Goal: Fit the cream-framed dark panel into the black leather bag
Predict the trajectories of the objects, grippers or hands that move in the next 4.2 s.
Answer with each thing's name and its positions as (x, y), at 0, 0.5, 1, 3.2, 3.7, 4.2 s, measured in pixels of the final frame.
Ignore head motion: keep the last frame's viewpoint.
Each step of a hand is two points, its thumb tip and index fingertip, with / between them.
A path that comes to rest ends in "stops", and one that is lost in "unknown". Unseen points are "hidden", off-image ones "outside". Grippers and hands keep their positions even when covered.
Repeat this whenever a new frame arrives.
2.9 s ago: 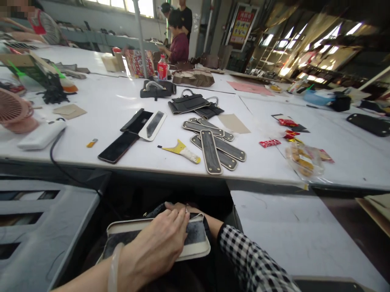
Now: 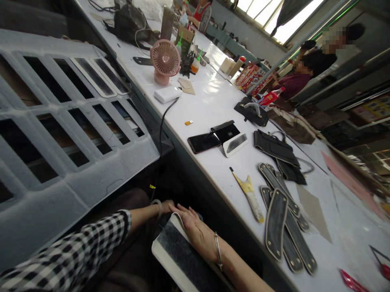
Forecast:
cream-framed dark panel: (186, 264) (188, 265) (203, 277) (201, 274) stops
black leather bag: (161, 276) (170, 283) outside (209, 253) (210, 251) (173, 277)
right hand: (182, 212)/(170, 205) (183, 220)/(174, 204) (212, 252)/(201, 228) unknown

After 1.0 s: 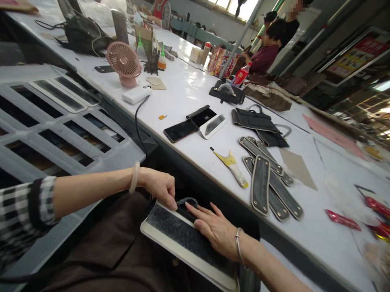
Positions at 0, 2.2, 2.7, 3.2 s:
black leather bag: (180, 268) (190, 220) (191, 219) (164, 250)
left hand: (175, 210)/(167, 212) (219, 271)/(214, 274) (219, 269)/(214, 274) (221, 268)/(217, 275)

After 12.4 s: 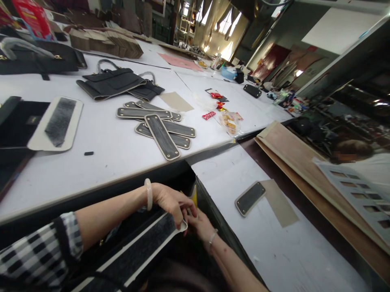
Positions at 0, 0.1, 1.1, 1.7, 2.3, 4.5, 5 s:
cream-framed dark panel: (134, 256) (135, 256) (141, 250) (142, 249) (142, 252) (125, 276) (129, 275)
black leather bag: (122, 243) (123, 244) (127, 235) (129, 234) (131, 236) (144, 288) (146, 286)
yellow scraper tool: hidden (203, 207) (194, 240) (192, 240) (188, 243) (192, 216) hidden
left hand: (179, 237)/(199, 223) (179, 234)/(199, 221) (184, 227)/(195, 196) (183, 226)/(196, 195) (182, 225)/(196, 195) (172, 210)/(176, 208) (176, 207)/(175, 224)

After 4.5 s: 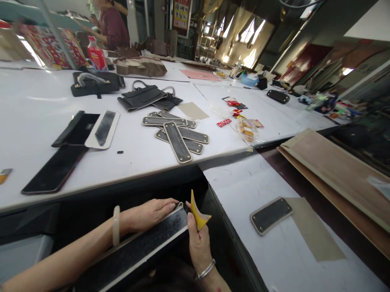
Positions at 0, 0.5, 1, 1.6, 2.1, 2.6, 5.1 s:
cream-framed dark panel: (135, 252) (139, 252) (137, 253) (142, 252) (141, 250) (141, 250) (122, 264)
black leather bag: (149, 269) (150, 265) (149, 268) (152, 266) (153, 264) (153, 265) outside
yellow scraper tool: (198, 217) hidden hidden (195, 204) (189, 202) (190, 206) hidden
left hand: (178, 205)/(183, 207) (182, 203)/(181, 220) (179, 204)/(178, 215) (175, 206)/(173, 185) (176, 205)/(179, 189) (177, 204)/(182, 201) (58, 287)/(82, 253)

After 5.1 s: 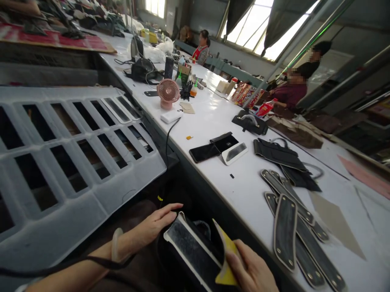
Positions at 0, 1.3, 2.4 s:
cream-framed dark panel: (195, 255) (189, 245) (200, 262)
black leather bag: (177, 264) (177, 253) (179, 265)
yellow scraper tool: hidden (190, 213) (194, 239)
left hand: (177, 213)/(183, 207) (176, 213)/(182, 199) (177, 208)/(186, 211)

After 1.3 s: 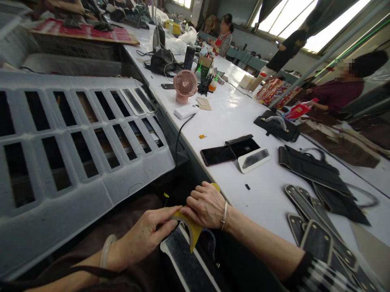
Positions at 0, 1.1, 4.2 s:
cream-framed dark panel: (188, 266) outside hidden
black leather bag: (172, 272) (174, 288) hidden
yellow scraper tool: (194, 225) (194, 257) (150, 262)
left hand: (177, 223)/(186, 206) (179, 218)/(189, 221) unknown
right hand: (180, 211)/(193, 209) (196, 227)/(204, 245) (164, 252)/(139, 241)

